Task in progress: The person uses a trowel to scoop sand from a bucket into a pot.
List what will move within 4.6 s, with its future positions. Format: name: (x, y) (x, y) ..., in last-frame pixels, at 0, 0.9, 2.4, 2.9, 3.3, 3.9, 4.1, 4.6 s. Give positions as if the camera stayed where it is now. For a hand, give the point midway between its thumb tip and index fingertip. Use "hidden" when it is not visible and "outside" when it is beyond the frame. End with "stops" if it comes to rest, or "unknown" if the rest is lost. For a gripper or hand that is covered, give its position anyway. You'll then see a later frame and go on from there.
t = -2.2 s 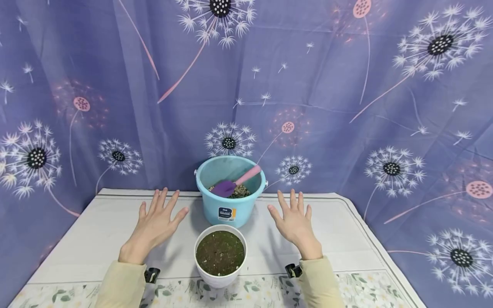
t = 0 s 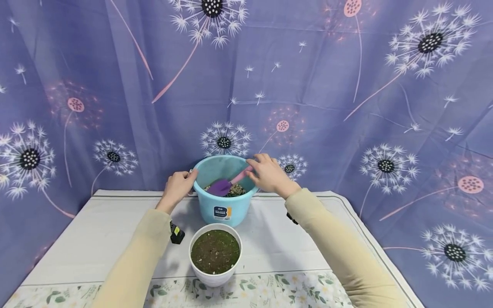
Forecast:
purple trowel with pink handle: (230, 183) (231, 184) (238, 173) (241, 185) (235, 192) (236, 184) (239, 178) (240, 177)
right hand: (248, 167) (242, 182) (247, 169) (247, 183) (244, 192) (244, 183) (250, 179) (252, 181)

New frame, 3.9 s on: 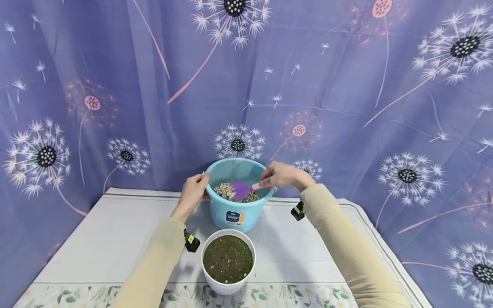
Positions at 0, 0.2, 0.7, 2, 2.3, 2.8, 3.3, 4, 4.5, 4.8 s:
purple trowel with pink handle: (250, 188) (254, 182) (255, 182) (259, 182) (259, 188) (256, 211) (252, 237) (250, 245) stops
left hand: (212, 180) (212, 180) (212, 180) (208, 179) (200, 192) (202, 221) (217, 249) (220, 254) stops
right hand: (259, 188) (265, 184) (267, 186) (270, 186) (271, 191) (271, 214) (267, 239) (263, 249) stops

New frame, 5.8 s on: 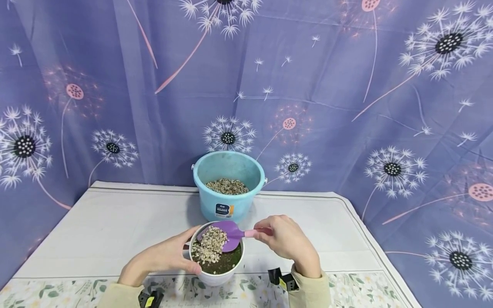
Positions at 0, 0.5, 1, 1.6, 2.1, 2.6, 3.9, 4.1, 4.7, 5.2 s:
purple trowel with pink handle: (239, 234) (239, 231) (240, 227) (239, 224) (241, 220) (241, 216) (245, 170) (244, 170) (239, 170) (239, 172)
left hand: (209, 246) (209, 246) (208, 245) (209, 245) (207, 244) (207, 246) (197, 174) (198, 172) stops
right hand: (252, 237) (254, 234) (255, 231) (257, 227) (258, 223) (258, 221) (262, 176) (262, 175) (251, 169) (249, 170)

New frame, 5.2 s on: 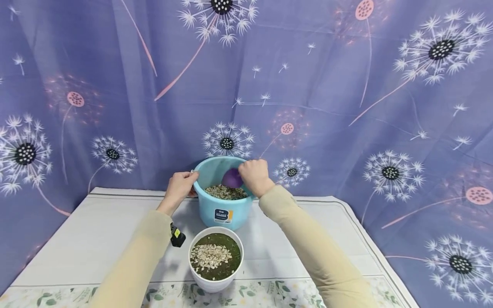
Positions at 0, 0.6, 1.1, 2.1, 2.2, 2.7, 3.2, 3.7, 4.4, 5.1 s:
purple trowel with pink handle: (238, 176) (230, 182) (232, 193) (243, 179) (244, 178) (248, 181) (250, 176) (249, 194) (245, 234) (239, 246)
left hand: (201, 177) (201, 177) (201, 178) (201, 177) (201, 178) (201, 178) (193, 183) (192, 218) (205, 247) (207, 249)
right hand: (248, 175) (239, 181) (241, 194) (253, 182) (254, 182) (257, 184) (260, 180) (261, 197) (258, 236) (253, 249)

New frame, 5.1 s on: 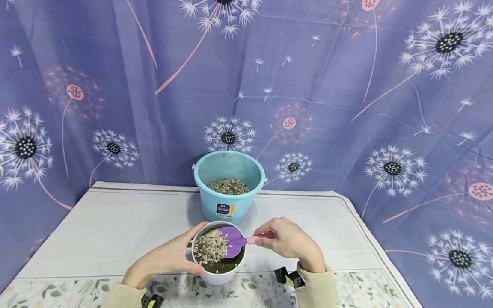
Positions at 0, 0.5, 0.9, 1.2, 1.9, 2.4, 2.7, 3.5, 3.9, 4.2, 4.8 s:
purple trowel with pink handle: (241, 241) (241, 241) (241, 244) (240, 243) (239, 231) (245, 226) (246, 223) (247, 221) (247, 218) (246, 214) (251, 188)
left hand: (210, 244) (211, 245) (211, 245) (210, 244) (210, 243) (211, 244) (210, 243) (210, 243) (210, 243) (210, 243) (205, 214)
right hand: (255, 244) (255, 243) (257, 244) (255, 244) (254, 234) (263, 231) (264, 229) (266, 225) (265, 224) (265, 219) (266, 192)

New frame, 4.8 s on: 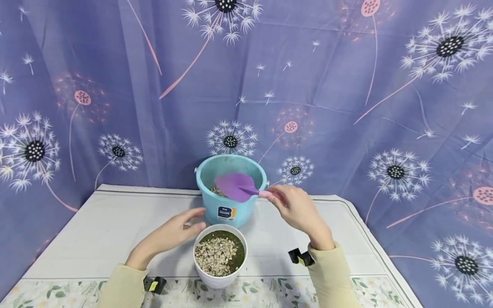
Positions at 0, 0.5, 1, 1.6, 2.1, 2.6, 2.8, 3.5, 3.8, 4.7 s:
purple trowel with pink handle: (252, 191) (253, 174) (250, 175) (247, 171) (246, 174) (243, 175) (240, 176) (240, 189) (242, 192) (243, 186)
left hand: (207, 217) (201, 183) (204, 176) stops
right hand: (267, 195) (266, 177) (262, 178) (258, 173) (256, 172) (253, 171) (250, 174) (248, 190) (251, 193) (256, 185)

